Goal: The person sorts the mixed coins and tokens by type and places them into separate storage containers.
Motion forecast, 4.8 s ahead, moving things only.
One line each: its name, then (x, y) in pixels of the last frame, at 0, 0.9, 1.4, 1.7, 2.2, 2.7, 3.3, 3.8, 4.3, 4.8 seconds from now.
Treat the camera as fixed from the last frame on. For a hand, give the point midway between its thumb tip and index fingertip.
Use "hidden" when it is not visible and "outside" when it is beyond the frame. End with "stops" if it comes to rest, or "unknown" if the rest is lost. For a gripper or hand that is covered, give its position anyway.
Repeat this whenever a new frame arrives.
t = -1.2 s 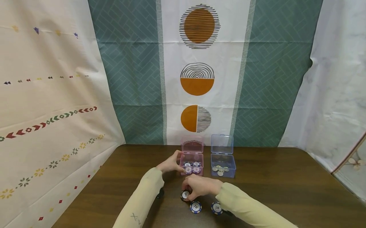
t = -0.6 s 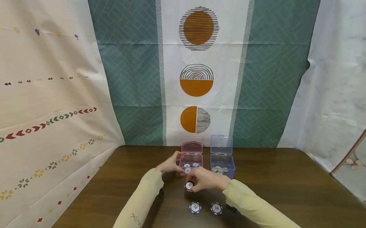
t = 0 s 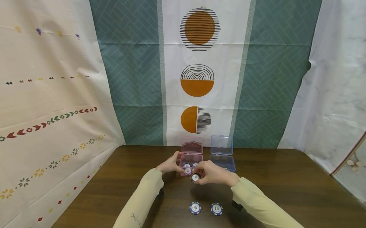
black poker chip: (196, 178) (197, 161) (195, 159) (194, 160) hidden hidden hidden hidden hidden hidden
right hand: (193, 179) (194, 163) (192, 161) (191, 161) (190, 157) (190, 159) (191, 173) (195, 184) (195, 195) (194, 203)

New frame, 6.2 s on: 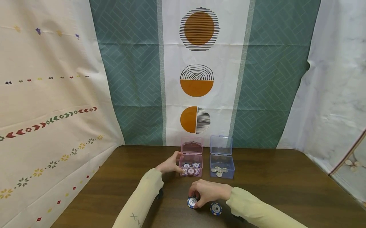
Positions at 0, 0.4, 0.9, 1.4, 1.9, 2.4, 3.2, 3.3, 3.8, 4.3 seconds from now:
blue and white poker chip: (193, 202) (193, 199) (194, 189) (196, 182) (198, 173) (197, 164) (195, 156) (195, 156) hidden hidden
right hand: (191, 204) (191, 200) (192, 190) (194, 183) (196, 175) (195, 165) (193, 158) (193, 157) (193, 152) (192, 157)

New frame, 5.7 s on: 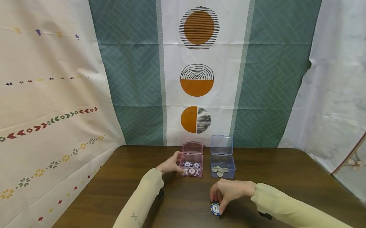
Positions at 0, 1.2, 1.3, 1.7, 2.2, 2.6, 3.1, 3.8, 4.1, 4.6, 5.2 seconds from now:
blue and white poker chip: (216, 208) (216, 209) (216, 208) (214, 204) (213, 200) (211, 186) (206, 170) (200, 161) (197, 160) (194, 161) hidden
right hand: (215, 208) (214, 210) (214, 210) (214, 207) (213, 201) (210, 188) (205, 172) (198, 163) (196, 161) (192, 160) (191, 159)

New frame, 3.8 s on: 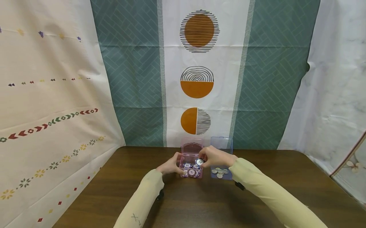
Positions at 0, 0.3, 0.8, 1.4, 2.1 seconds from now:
right hand: (198, 164) (196, 162) (192, 161) (191, 160) (201, 165)

